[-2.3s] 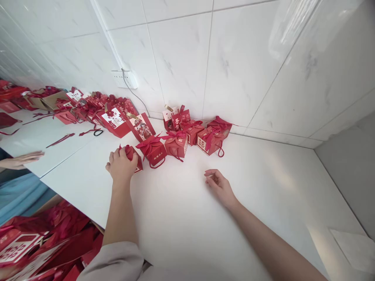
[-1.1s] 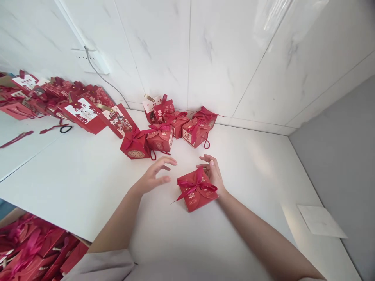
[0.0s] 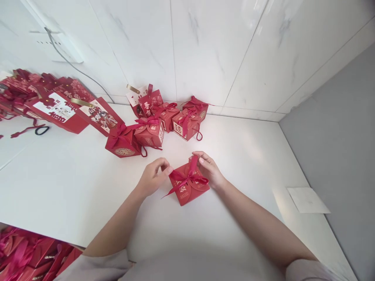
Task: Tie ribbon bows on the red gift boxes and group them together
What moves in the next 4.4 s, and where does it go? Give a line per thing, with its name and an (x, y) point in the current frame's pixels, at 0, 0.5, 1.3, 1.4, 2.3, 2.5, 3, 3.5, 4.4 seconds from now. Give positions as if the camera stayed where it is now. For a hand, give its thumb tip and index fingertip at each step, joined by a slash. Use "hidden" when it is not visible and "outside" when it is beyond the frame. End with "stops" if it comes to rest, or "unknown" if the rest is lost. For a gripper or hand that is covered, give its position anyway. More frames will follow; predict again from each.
red gift box with gold characters and ribbon: (189, 183) (186, 177) (193, 167) (192, 167) (190, 171) (190, 170) (186, 172) stops
left hand: (170, 167)/(168, 174) (167, 175)/(163, 185) (134, 166)/(138, 167) (141, 159)/(150, 162) (183, 165)/(178, 169) (180, 168)/(180, 169) (163, 171)/(160, 179) (161, 177)/(163, 178) (176, 166)/(169, 176)
right hand: (199, 158)/(192, 155) (205, 155)/(205, 154) (227, 151)/(224, 165) (222, 150)/(221, 162) (209, 167)/(202, 167) (207, 172)/(211, 183) (210, 163)/(215, 177) (206, 165)/(210, 174) (203, 166)/(202, 174)

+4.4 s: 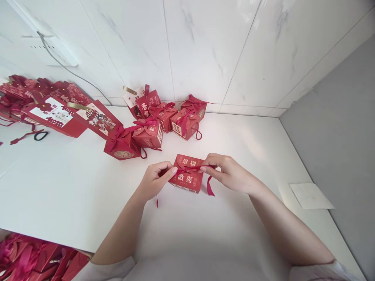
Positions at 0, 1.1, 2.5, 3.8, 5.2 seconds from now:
red gift box with gold characters and ribbon: (187, 173) (193, 177) (194, 182) (198, 194) (195, 190)
left hand: (176, 167)/(169, 178) (170, 186)/(171, 188) (182, 180)/(170, 187) (192, 189)/(189, 196) (193, 189)/(195, 184)
right hand: (203, 167)/(202, 175) (207, 170)/(208, 177) (211, 179)/(210, 184) (210, 185)/(203, 188) (200, 187)/(192, 188)

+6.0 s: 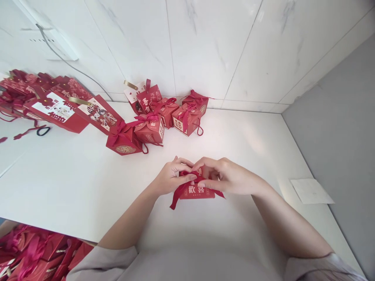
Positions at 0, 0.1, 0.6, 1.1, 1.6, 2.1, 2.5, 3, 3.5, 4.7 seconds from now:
red gift box with gold characters and ribbon: (197, 183) (197, 183) (197, 184) (198, 184) (197, 184) (197, 184) (196, 184) (197, 180) (194, 175) (191, 173)
left hand: (197, 177)/(198, 179) (197, 178)/(196, 178) (198, 179)/(191, 177) (194, 176)/(188, 175) (193, 174)/(188, 176) (197, 180)/(188, 178) (195, 181)/(193, 174) (185, 174)/(191, 175) (186, 170)/(192, 171) (183, 167)/(180, 172)
right hand: (201, 184)/(193, 175) (201, 178)/(200, 174) (197, 173)/(199, 177) (198, 173)/(198, 175) (199, 177)/(198, 180) (203, 176)/(198, 184) (202, 179)/(198, 183) (200, 177)/(199, 178) (197, 169)/(194, 170) (201, 168)/(200, 169)

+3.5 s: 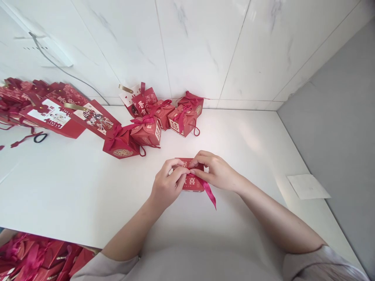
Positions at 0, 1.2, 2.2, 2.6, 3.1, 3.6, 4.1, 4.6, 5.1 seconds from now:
left hand: (182, 172)/(188, 172) (179, 169)/(177, 174) (176, 173)/(174, 175) (174, 164)/(178, 164) (180, 172)/(186, 177) (182, 182)/(186, 184) (179, 169)/(181, 168) (180, 165)/(178, 169) (188, 167)/(187, 167)
right hand: (193, 170)/(191, 171) (197, 168)/(196, 170) (212, 158)/(213, 163) (206, 163)/(205, 168) (199, 164)/(192, 164) (199, 169)/(200, 169) (189, 186)/(179, 183) (199, 187)/(200, 188) (205, 168)/(198, 171)

